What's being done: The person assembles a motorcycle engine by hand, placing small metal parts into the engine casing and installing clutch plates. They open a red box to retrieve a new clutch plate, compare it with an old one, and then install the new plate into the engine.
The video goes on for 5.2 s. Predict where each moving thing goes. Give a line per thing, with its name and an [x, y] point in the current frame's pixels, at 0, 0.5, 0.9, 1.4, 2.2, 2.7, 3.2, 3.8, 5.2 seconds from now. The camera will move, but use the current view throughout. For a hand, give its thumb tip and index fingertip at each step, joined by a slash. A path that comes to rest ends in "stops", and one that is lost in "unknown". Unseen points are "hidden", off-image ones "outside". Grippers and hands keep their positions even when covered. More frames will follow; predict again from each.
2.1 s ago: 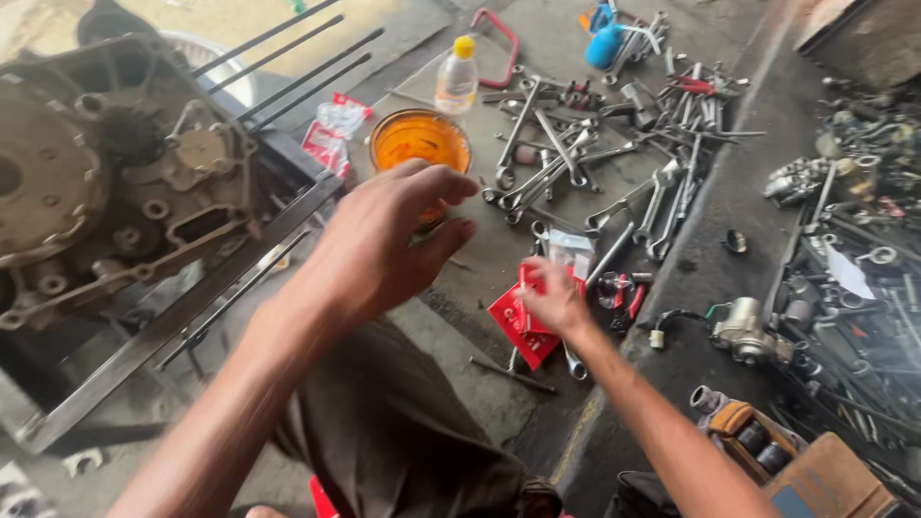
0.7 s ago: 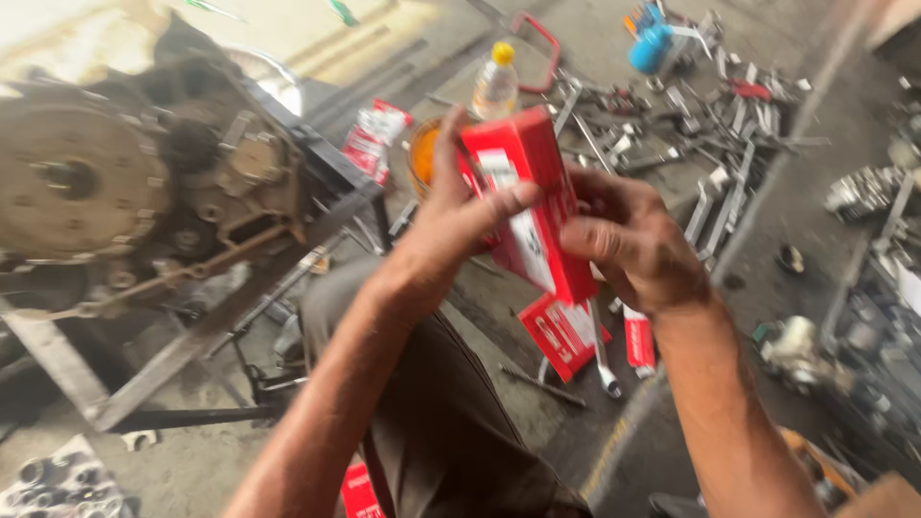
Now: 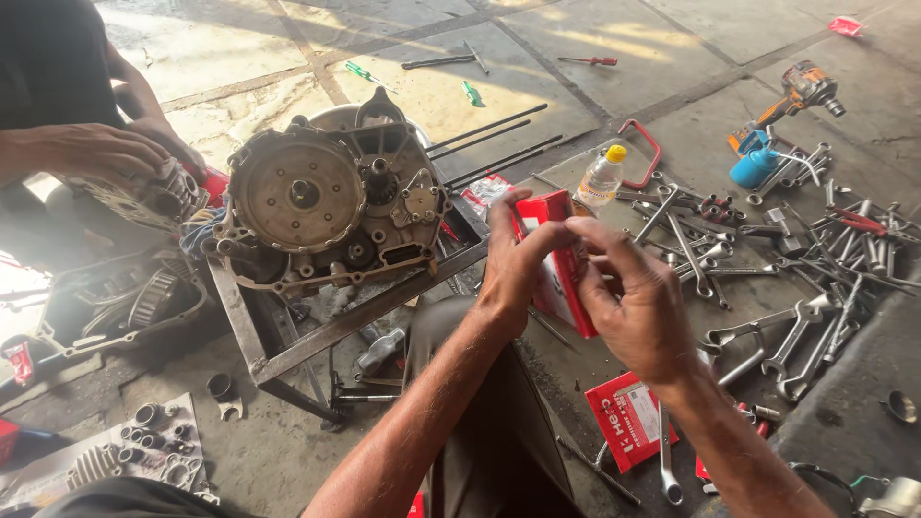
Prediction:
red Hero parts box: [555, 265] [558, 276] [582, 271] [575, 248] [563, 253] [554, 246] [584, 243] [678, 292] [611, 509]
left hand: [561, 231]/[526, 192] [574, 231]/[515, 214] [597, 224]/[566, 214] [604, 243]/[523, 194] [550, 218]/[565, 226] [534, 207]/[565, 223] [567, 203]/[613, 231] [721, 361]/[704, 188] [624, 256]/[633, 256]
right hand: [585, 268]/[578, 215] [594, 283]/[587, 241] [586, 401]/[593, 402] [593, 290]/[600, 253] [574, 293]/[595, 264] [587, 284]/[607, 276] [621, 309]/[642, 316] [701, 337]/[643, 317] [598, 421]/[631, 386]

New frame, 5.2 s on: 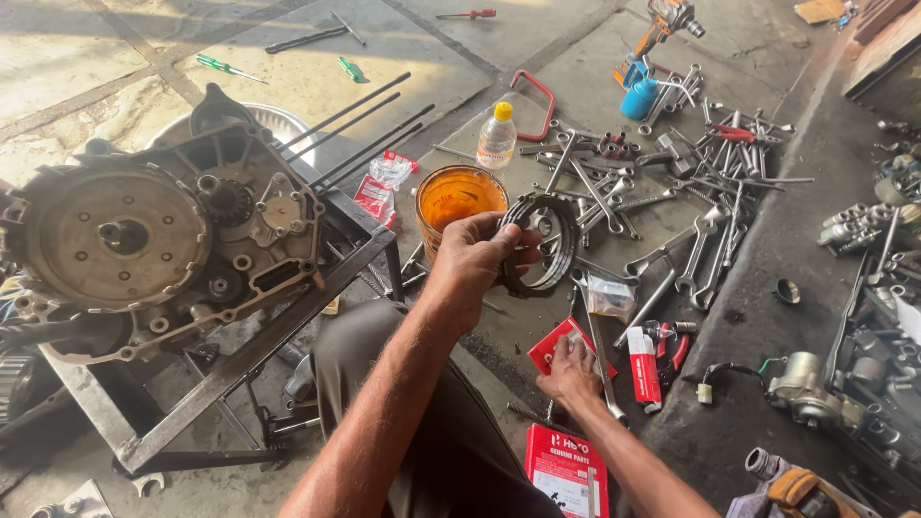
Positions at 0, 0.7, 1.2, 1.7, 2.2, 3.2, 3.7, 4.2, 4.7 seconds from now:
flat red Hero packet: [566, 353] [572, 221] [462, 263] [452, 257] [474, 261] [486, 289] [486, 286] [490, 279] [494, 241]
stack of dark clutch friction plates: [537, 245] [510, 283] hidden hidden hidden hidden hidden [439, 212] hidden
left hand: [516, 223]/[527, 219] [479, 188]/[540, 214] [386, 212]/[496, 153] [377, 206]/[474, 149] [434, 211]/[502, 171] [508, 284]/[542, 194] [480, 259]/[519, 180] [517, 273]/[513, 173] [515, 246]/[509, 164]
right hand: [543, 377]/[567, 336] [614, 233]/[632, 208] [471, 354]/[480, 288] [455, 349]/[472, 282] [482, 338]/[489, 306] [494, 359]/[490, 337] [478, 352]/[487, 353] [498, 315]/[504, 278] [506, 297]/[512, 271]

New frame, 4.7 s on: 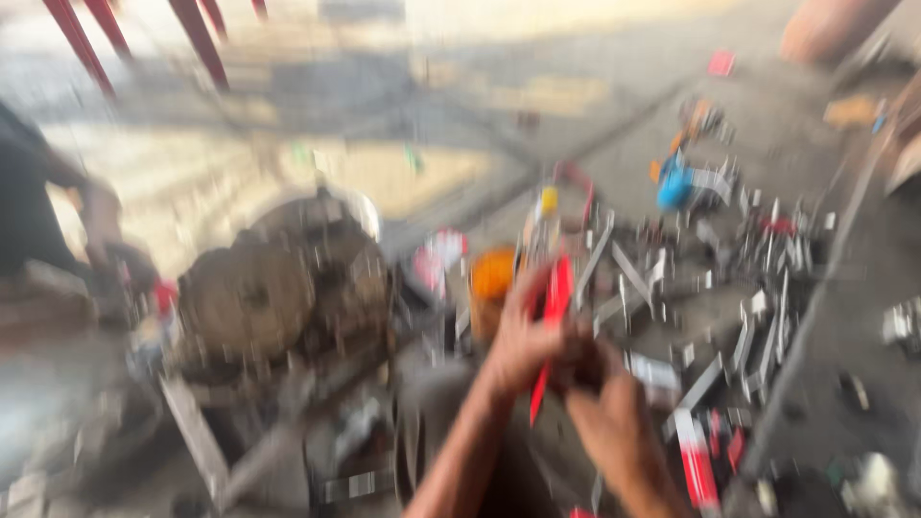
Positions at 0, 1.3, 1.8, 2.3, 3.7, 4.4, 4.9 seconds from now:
flat red Hero packet: [554, 324] [513, 324] [525, 330] [559, 340] hidden hidden hidden
stack of dark clutch friction plates: hidden hidden [550, 429] hidden hidden outside [245, 512]
set of steel clutch plates: hidden hidden hidden [633, 382] [313, 457] [330, 464] [366, 515]
clear plastic bag: hidden hidden hidden [632, 379] [303, 449] [329, 456] [363, 506]
left hand: [578, 330]/[570, 257] [471, 289]/[515, 248] [473, 279]/[515, 261] [531, 279]/[559, 294] outside/[338, 482] outside outside/[300, 481]
right hand: [561, 377]/[566, 353] [549, 392]/[560, 346] [592, 427]/[585, 412] [671, 409]/[674, 395] [380, 375]/[359, 390] [403, 432]/[374, 412] [390, 441]/[385, 453]

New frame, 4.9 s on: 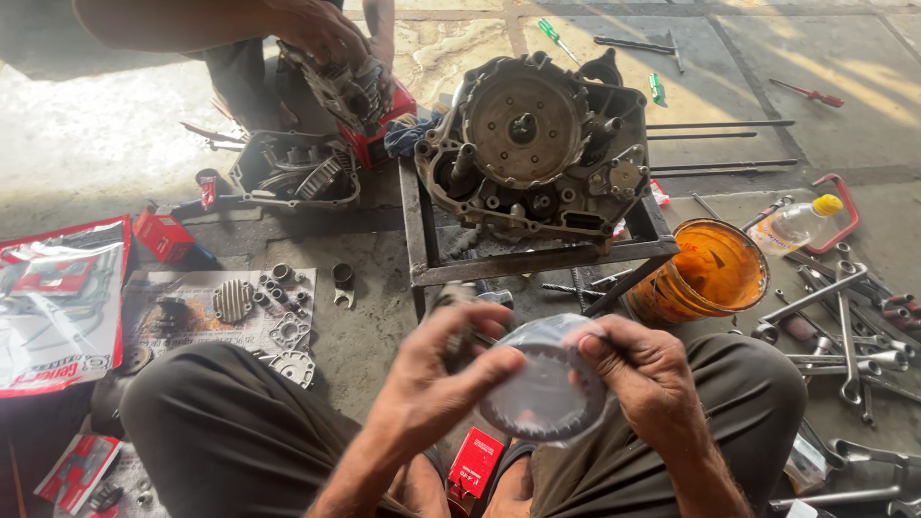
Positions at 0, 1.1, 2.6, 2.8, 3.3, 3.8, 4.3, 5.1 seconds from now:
stack of dark clutch friction plates: [458, 319] [509, 340] hidden hidden [522, 338] [560, 337] [546, 334] hidden
set of steel clutch plates: [544, 388] [515, 412] [553, 385] [562, 385] [578, 413] [588, 423] [588, 429] [644, 388]
clear plastic bag: [544, 380] [518, 404] [552, 369] [560, 368] [578, 404] [589, 407] [587, 423] [516, 388]
left hand: [507, 358]/[503, 325] [527, 374]/[513, 369] [527, 347]/[540, 352] [537, 352]/[547, 357] [563, 378]/[564, 358] [573, 364]/[576, 366] [578, 362]/[583, 367] [531, 328]/[530, 333]
right hand: [588, 343]/[571, 350] [535, 356]/[541, 362] [612, 348]/[586, 365] [633, 333]/[594, 357] [591, 366]/[591, 362] [621, 366]/[599, 363] [583, 376]/[574, 373] [542, 413]/[541, 408]

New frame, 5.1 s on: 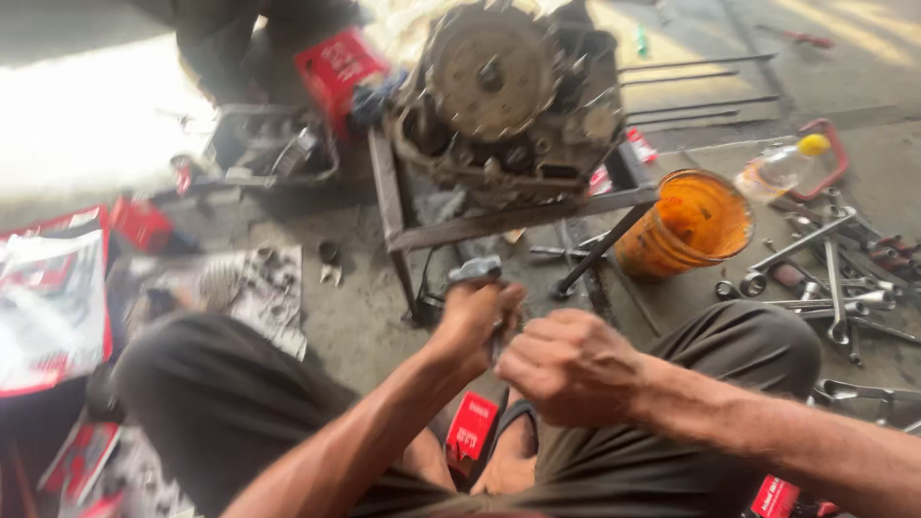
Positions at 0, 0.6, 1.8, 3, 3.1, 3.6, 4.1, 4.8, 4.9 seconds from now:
stack of dark clutch friction plates: hidden hidden [468, 182] [350, 266] [342, 265] [407, 260] [574, 170] [496, 182] [500, 164]
set of steel clutch plates: [627, 333] [671, 297] [514, 197] [447, 271] [442, 265] [414, 293] [590, 202] [501, 220] [505, 212]
clear plastic bag: [502, 342] [624, 300] hidden hidden hidden hidden hidden hidden hidden
splined metal clutch hub: [295, 152] [295, 152] [295, 152] [295, 152] [295, 152] [295, 152] [298, 141] [364, 169] [441, 214]
left hand: [517, 285]/[516, 291] [492, 288]/[507, 310] [465, 213]/[472, 88] [358, 270]/[354, 232] [340, 261]/[340, 229] [395, 291]/[410, 234] [287, 142]/[267, 124] [326, 88]/[346, 85] [399, 106]/[422, 109]
right hand: [527, 362]/[526, 356] [705, 215]/[695, 234] [754, 203]/[755, 137] [510, 228]/[502, 216] [513, 220]/[502, 215] [429, 298]/[422, 273] [622, 181]/[608, 182] [565, 194]/[510, 190] [572, 188]/[499, 183]

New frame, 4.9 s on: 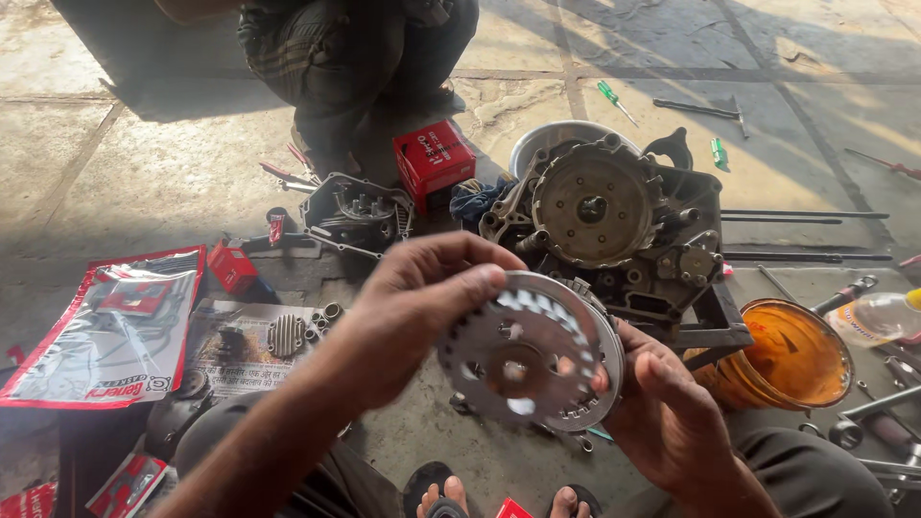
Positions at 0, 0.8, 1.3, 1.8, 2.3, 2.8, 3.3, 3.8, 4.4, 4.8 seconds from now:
stack of dark clutch friction plates: [583, 319] [724, 271] [727, 228] [689, 336] [703, 336] [668, 335] [715, 392] [645, 446] [675, 469] [675, 469]
set of steel clutch plates: [583, 367] [707, 333] [667, 269] [674, 336] [656, 337] [648, 313] hidden hidden hidden hidden
splined metal clutch hub: [518, 353] [767, 380] [717, 339] [685, 374] [711, 355] [659, 375] [512, 338] [568, 292] [574, 310] [567, 315]
clutch pressure plate with four posts: hidden hidden [445, 129] [635, 379] [554, 436] [552, 452] stops
single dark clutch friction plate: hidden hidden hidden hidden hidden hidden hidden hidden [725, 373] [777, 354]
left hand: [500, 267]/[518, 266] [395, 233]/[394, 229] [421, 156]/[421, 125] [582, 402]/[604, 402] [484, 447]/[524, 432] [652, 393]/[609, 312] [462, 322]/[530, 287] [456, 260]/[573, 225] [479, 275]/[558, 232] [486, 280]/[548, 233]
right hand: [658, 366]/[578, 331] [827, 338]/[782, 306] [777, 333]/[752, 292] [725, 338]/[697, 330] [767, 337]/[740, 320] [730, 329]/[684, 309] [684, 400]/[695, 377] [619, 505]/[621, 458] [737, 394]/[733, 372] [774, 387]/[779, 360]

